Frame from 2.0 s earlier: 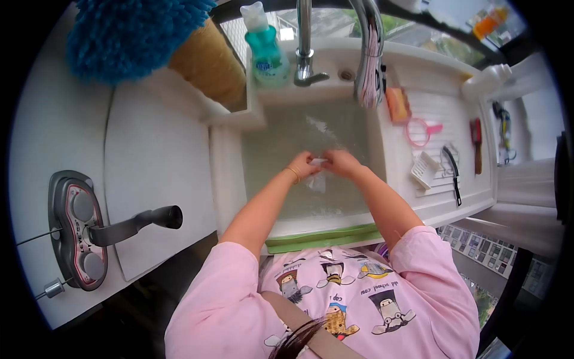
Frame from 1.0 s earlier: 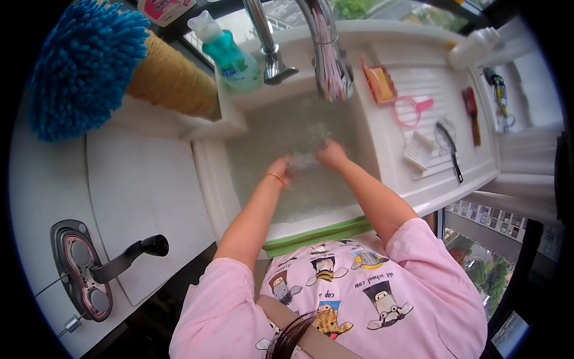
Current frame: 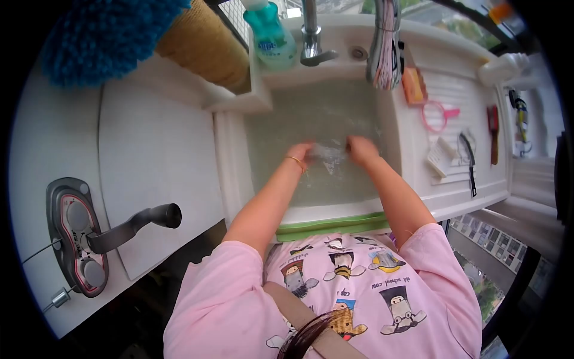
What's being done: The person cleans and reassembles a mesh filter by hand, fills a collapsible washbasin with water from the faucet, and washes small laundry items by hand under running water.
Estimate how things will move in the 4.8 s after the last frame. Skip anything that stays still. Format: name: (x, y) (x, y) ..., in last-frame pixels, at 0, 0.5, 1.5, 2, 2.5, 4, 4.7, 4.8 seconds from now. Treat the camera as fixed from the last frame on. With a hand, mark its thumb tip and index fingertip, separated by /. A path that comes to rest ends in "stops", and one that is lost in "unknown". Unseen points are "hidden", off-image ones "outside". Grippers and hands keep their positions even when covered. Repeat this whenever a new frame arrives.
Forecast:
white mesh filter bag: (328, 153) (319, 143) (339, 139) (351, 137) (442, 153) stops
pink plastic ring with handle: (436, 116) (436, 116) (436, 116) (436, 116) (441, 116) (458, 142) stops
left hand: (312, 144)/(314, 142) (317, 127)/(327, 133) (316, 129)/(301, 147) (358, 152)/(363, 132) (444, 158)/(447, 138) (465, 133)/(463, 137) stops
right hand: (348, 150)/(347, 149) (360, 154)/(358, 148) (353, 205)/(350, 201) (463, 158)/(460, 153) (462, 124)/(461, 121) (515, 106)/(517, 91) (516, 105)/(518, 89) (518, 101)/(522, 86)

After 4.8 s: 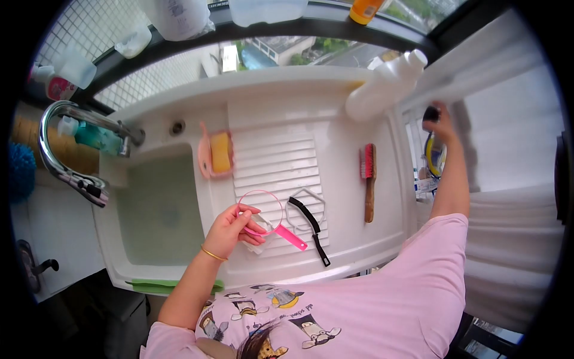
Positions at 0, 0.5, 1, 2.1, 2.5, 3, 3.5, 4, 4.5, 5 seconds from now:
pink plastic ring with handle: (263, 214) (211, 225) hidden hidden hidden hidden hidden (170, 226) hidden hidden
round black filter float: (431, 114) (384, 173) (174, 238) (157, 202) (153, 186) (163, 197) (166, 204) (173, 200) (169, 203) (177, 201)
left hand: (248, 211)/(257, 213) (188, 213)/(202, 215) (123, 187)/(117, 171) (144, 207)/(145, 196) (140, 193)/(139, 192) (147, 206)/(145, 207) (148, 212)/(148, 209) (160, 202)/(161, 192) (155, 206)/(155, 201) (136, 195)/(137, 190)
right hand: (426, 124)/(434, 102) (409, 179)/(380, 145) (173, 229)/(153, 226) (154, 187)/(142, 192) (157, 184)/(160, 176) (163, 205)/(166, 194) (175, 204)/(177, 197) (176, 212)/(173, 196) (171, 201)/(171, 193) (174, 201)/(174, 191)

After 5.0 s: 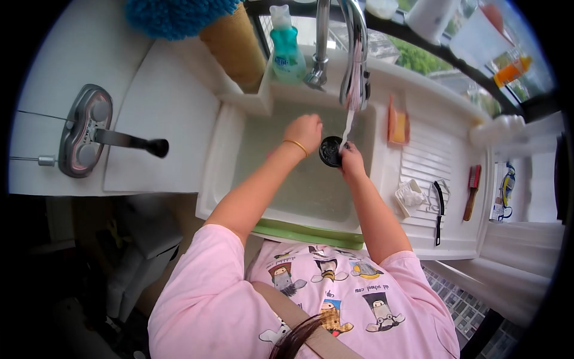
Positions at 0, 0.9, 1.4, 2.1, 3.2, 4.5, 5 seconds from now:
pink plastic ring with handle: hidden (322, 139) (282, 141) (328, 132) (341, 176) (341, 162) (344, 163)
round black filter float: (334, 152) (344, 142) (323, 151) (349, 166) (339, 175) (344, 163) (344, 165)
left hand: (320, 125)/(318, 122) (327, 114)/(330, 118) (315, 140)/(314, 138) (330, 117)/(335, 118) (331, 166)/(333, 149) (336, 182)/(336, 162) (335, 179)/(336, 162)
right hand: (339, 150)/(338, 141) (352, 142)/(354, 124) (341, 158)/(325, 143) (363, 158)/(361, 147) (358, 162)/(356, 154) stops

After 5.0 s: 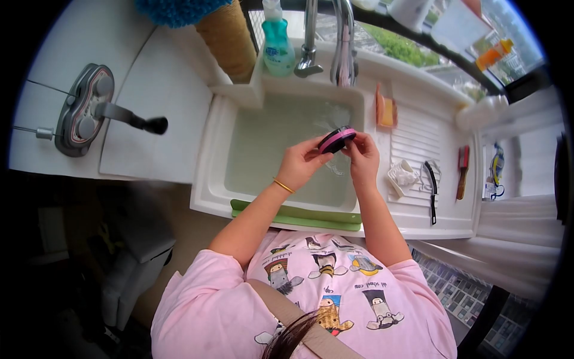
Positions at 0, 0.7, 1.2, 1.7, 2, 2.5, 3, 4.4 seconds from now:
pink plastic ring with handle: (337, 139) (335, 136) (326, 140) (325, 145) (338, 154) (439, 124) (444, 128) (444, 128)
round black filter float: (337, 141) (334, 139) (326, 143) (325, 148) (339, 153) (442, 123) (446, 130) (446, 130)
left hand: (329, 156)/(329, 140) (318, 144)/(312, 138) (310, 142)/(307, 137) (310, 141)/(310, 138) (326, 143)/(324, 138) (330, 158)/(330, 157) (342, 170)/(341, 168) (391, 246)/(395, 244)
right hand: (348, 140)/(349, 133) (352, 142)/(356, 136) (340, 150)/(348, 145) (336, 156)/(345, 150) (352, 157)/(360, 153) (442, 132)/(442, 133) (449, 162)/(447, 160) (355, 287)/(356, 286)

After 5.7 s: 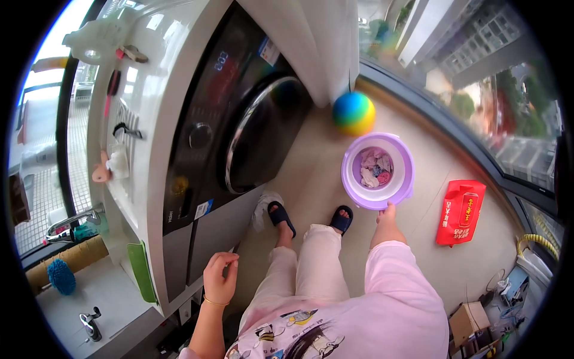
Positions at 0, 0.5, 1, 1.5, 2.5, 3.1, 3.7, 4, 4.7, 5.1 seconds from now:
purple and white collapsible basin: (378, 171) (370, 201) (290, 311) (185, 323) (156, 301) (190, 303) (223, 297) (215, 298) (184, 331) (213, 343)
bundle of small cream, pink and blue laundry: (375, 168) (383, 224) (337, 284) (270, 273) (240, 268) (92, 273) (97, 220) (111, 189) (113, 180) (113, 180)
small pale pink cloth: hidden hidden hidden hidden hidden (117, 333) (221, 309) (212, 308) (250, 304) (177, 270)
left hand: (235, 262)/(235, 259) (248, 289)/(250, 284) (351, 321)/(381, 272) (284, 307)/(279, 264) (237, 285)/(239, 251) (87, 276)/(86, 255) (88, 226)/(92, 197) (111, 204)/(108, 169) (244, 309)/(266, 292) (293, 296)/(292, 274)
right hand: (389, 198)/(386, 198) (409, 224)/(409, 227) outside outside outside outside outside outside outside outside

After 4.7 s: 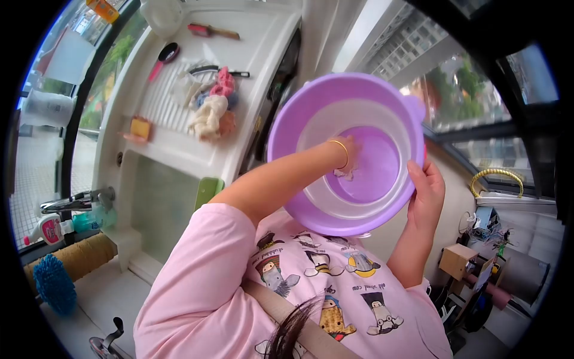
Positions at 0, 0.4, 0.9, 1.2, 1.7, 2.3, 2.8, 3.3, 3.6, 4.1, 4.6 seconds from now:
purple and white collapsible basin: (346, 154) (366, 162) (389, 140) (386, 145) (168, 154) (86, 180) (89, 219) (92, 249) (96, 251) (91, 256) (92, 254)
small pale pink cloth: (345, 169) (299, 153) (228, 130) (242, 148) (215, 163) (183, 181) (183, 181) (183, 181) (183, 181) (183, 181) hidden
left hand: (345, 170)/(353, 154) (362, 159)/(357, 149) (226, 141)/(215, 138) (233, 146)/(224, 143) (164, 176)/(167, 165) (116, 215)/(105, 207) (93, 261)/(93, 246) (102, 273)/(101, 265) (108, 273)/(108, 268) (104, 276)/(106, 270) (107, 230)/(112, 226)
right hand: (411, 163)/(414, 169) (428, 159)/(431, 166) (440, 114)/(444, 123) (487, 92)/(493, 111) unknown

